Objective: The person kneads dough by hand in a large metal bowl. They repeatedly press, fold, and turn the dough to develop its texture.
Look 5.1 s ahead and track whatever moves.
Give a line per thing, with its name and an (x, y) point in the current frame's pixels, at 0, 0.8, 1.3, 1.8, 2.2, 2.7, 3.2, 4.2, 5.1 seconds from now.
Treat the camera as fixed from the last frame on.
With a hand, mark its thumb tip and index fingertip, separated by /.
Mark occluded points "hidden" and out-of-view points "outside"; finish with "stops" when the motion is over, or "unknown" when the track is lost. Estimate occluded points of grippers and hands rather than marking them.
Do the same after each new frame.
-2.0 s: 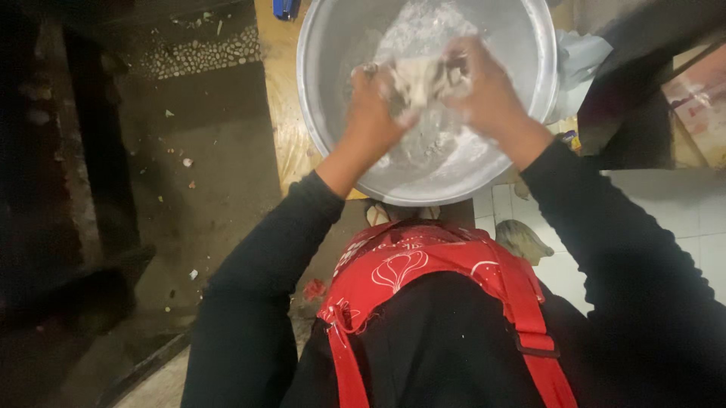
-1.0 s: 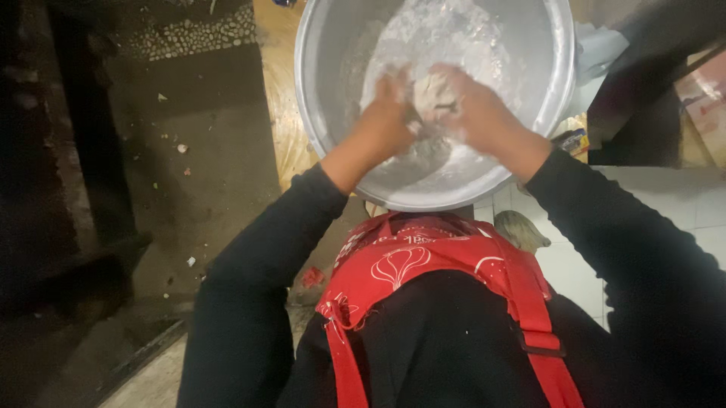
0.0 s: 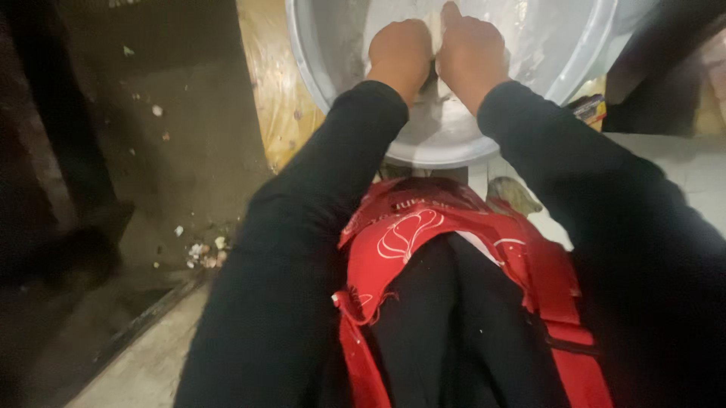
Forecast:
lump of white dough: (436, 51) (450, 44) (439, 87) (452, 74) (442, 103) (449, 70) (453, 91) (442, 69) (413, 86)
large metal bowl: (449, 34) (449, 34) (449, 34) (449, 34) (449, 34) (449, 34) (449, 34) (449, 34) (496, 30)
left hand: (417, 54)/(417, 48) (433, 90)/(409, 28) (383, 79)/(407, 47) (441, 107)/(427, 42) (433, 124)/(433, 86) (439, 73)/(430, 59) (426, 100)/(419, 97) (389, 95)/(405, 75) (412, 163)/(414, 155)
right hand: (445, 51)/(449, 21) (484, 74)/(476, 19) (484, 73)/(482, 51) (459, 102)/(463, 49) (460, 111)/(442, 69) (455, 61)/(457, 29) (469, 100)/(446, 68) (466, 74)/(472, 50) (421, 120)/(409, 65)

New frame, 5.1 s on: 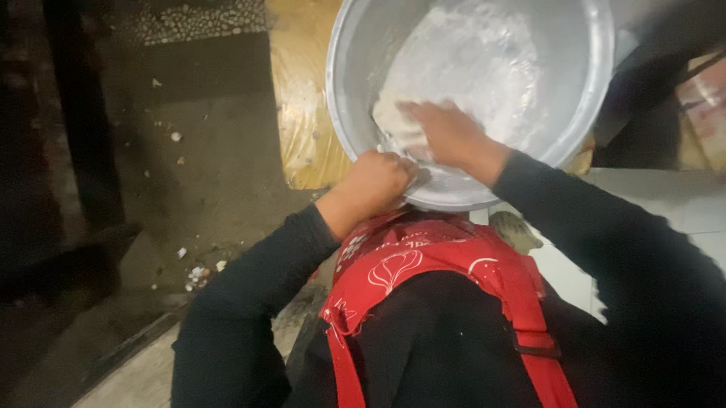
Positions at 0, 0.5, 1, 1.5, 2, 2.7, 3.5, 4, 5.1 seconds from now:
lump of white dough: (406, 120) (462, 101) (474, 104) (467, 131) (448, 105) (450, 74) (435, 90) (420, 123) (451, 71)
large metal bowl: (468, 75) (473, 81) (464, 84) (466, 76) (455, 70) (459, 76) (462, 74) (456, 66) (452, 74)
left hand: (404, 186)/(406, 179) (409, 197)/(419, 178) (379, 195)/(393, 170) (378, 187)/(388, 171) (395, 170)/(397, 167) (393, 186)/(400, 171) (397, 183)/(406, 170) (401, 177)/(405, 166) (408, 194)/(405, 174)
right hand: (413, 149)/(402, 102) (469, 92)/(473, 76) (464, 67)/(485, 31) (463, 154)/(463, 111) (438, 110)/(441, 80) (468, 137)/(431, 116) (438, 87)/(456, 46) (443, 147)/(406, 118) (460, 85)/(469, 32)

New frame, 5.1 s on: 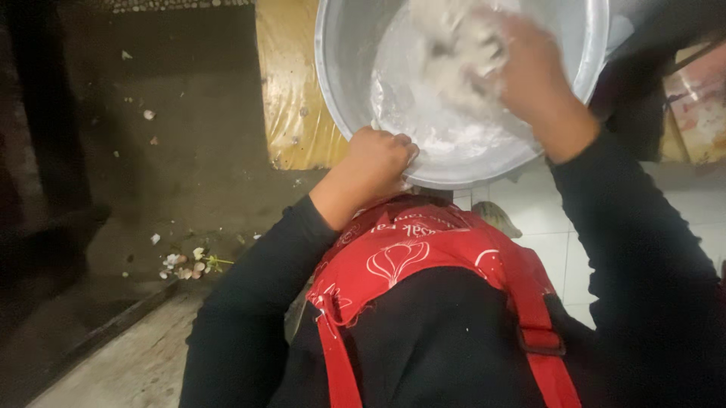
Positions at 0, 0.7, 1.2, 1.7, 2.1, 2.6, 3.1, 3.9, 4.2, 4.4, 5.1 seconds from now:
lump of white dough: (459, 54) (431, 88) (421, 110) (397, 85) (417, 81) (408, 89) (408, 89) (408, 89) (408, 89) (408, 89) (407, 102)
large metal bowl: (462, 57) (456, 58) (464, 46) (461, 31) (473, 64) stops
left hand: (404, 183)/(403, 163) (406, 185)/(403, 163) (410, 169)/(408, 161) (408, 156)/(418, 140) (403, 168)/(443, 133) (434, 182)/(448, 119) (436, 167)/(447, 118) (431, 182)/(444, 125) (432, 180)/(442, 122) (431, 180)/(441, 121) (391, 113)/(377, 120)
right hand: (464, 71)/(477, 15) (451, 63)/(448, 57) (442, 148)/(405, 113) (409, 117)/(382, 80) (420, 99)/(399, 57) (480, 64)/(480, 82) (457, 141)/(444, 121) (462, 119)/(438, 131) (468, 119)/(439, 124) (451, 131)/(436, 126) (506, 102)/(490, 107)

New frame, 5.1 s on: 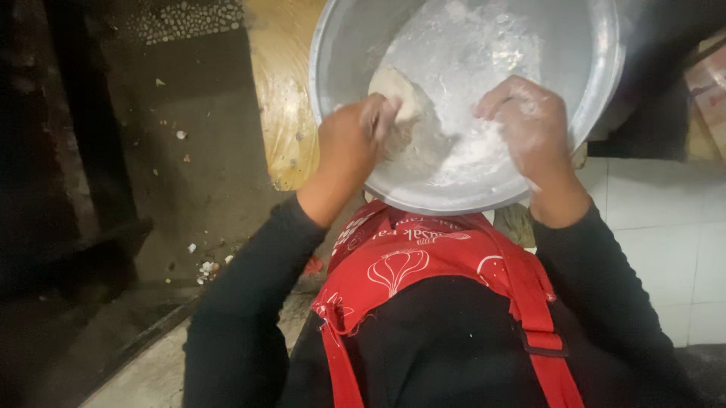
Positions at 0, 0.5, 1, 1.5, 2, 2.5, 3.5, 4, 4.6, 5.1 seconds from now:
lump of white dough: (403, 111) (402, 114) (413, 96) (419, 102) (416, 114) (421, 120) (430, 135) (418, 101) (442, 107) (459, 134)
large metal bowl: (466, 73) (466, 73) (466, 73) (466, 73) (466, 73) (466, 73) (466, 73) (464, 52) (488, 82) (504, 93)
left hand: (388, 122)/(376, 129) (405, 128)/(425, 86) (419, 84)/(423, 64) (438, 114)/(443, 56) (413, 154)/(418, 132) (410, 149)/(419, 112) (382, 94)/(372, 69) (387, 77)/(381, 54) (392, 98)/(394, 65) (400, 78)/(412, 49)
right hand: (499, 107)/(484, 112) (490, 95)/(496, 107) (483, 110)/(492, 114) (484, 116)/(490, 100) (465, 116)/(463, 105) (461, 121)/(460, 107) (427, 161)/(411, 108) (423, 106)/(409, 73) (444, 107)/(446, 78) (457, 143)/(448, 115)

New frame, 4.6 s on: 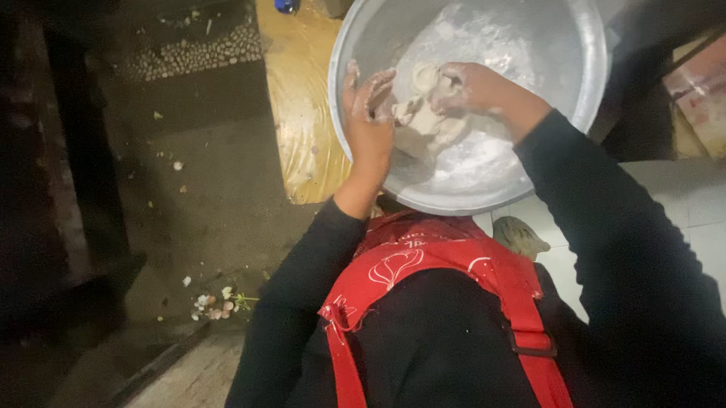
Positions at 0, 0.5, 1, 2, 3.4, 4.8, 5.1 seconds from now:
lump of white dough: (431, 111) (442, 130) (446, 148) (454, 138) (457, 95) (435, 107) (452, 94)
large metal bowl: (467, 82) (480, 88) (480, 88) (489, 81) (485, 86) (487, 84) (478, 87)
left hand: (383, 103)/(383, 73) (387, 80)/(398, 57) (416, 91)/(452, 69) (420, 169)/(441, 147) (418, 171)/(426, 158) (434, 156)/(447, 138) (422, 166)/(444, 141)
right hand: (433, 111)/(434, 86) (445, 141)/(435, 115) (433, 140)/(424, 121) (479, 145)/(448, 130) (498, 116)/(489, 87) (450, 114)/(447, 88) unknown

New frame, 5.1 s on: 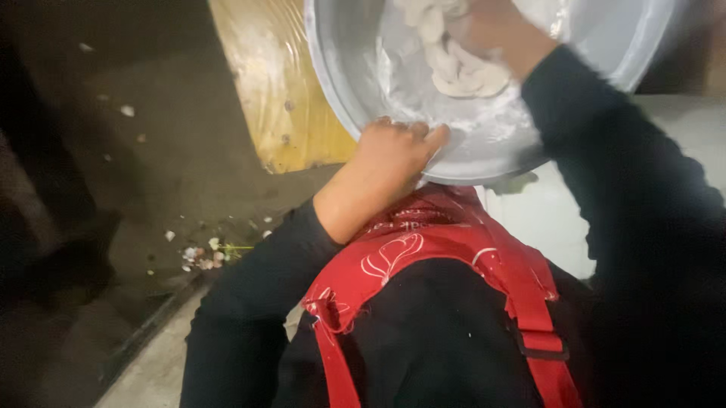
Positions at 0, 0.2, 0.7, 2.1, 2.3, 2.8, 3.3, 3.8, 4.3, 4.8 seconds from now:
lump of white dough: (453, 54) (467, 45) (457, 82) (406, 67) (396, 63) (413, 47) (483, 15) (461, 73) (468, 103) (462, 104)
large metal bowl: (485, 43) (478, 39) (479, 56) (502, 37) (504, 34) (498, 21) (484, 23) (490, 29) (491, 40) (520, 44)
left hand: (415, 155)/(442, 126) (425, 189)/(432, 143) (426, 138)/(423, 110) (428, 147)/(427, 148) (432, 149)/(429, 148) (437, 155)/(443, 143) (433, 171)/(448, 152) (437, 188)/(457, 157) (448, 165)/(463, 152) (466, 163)/(463, 165)

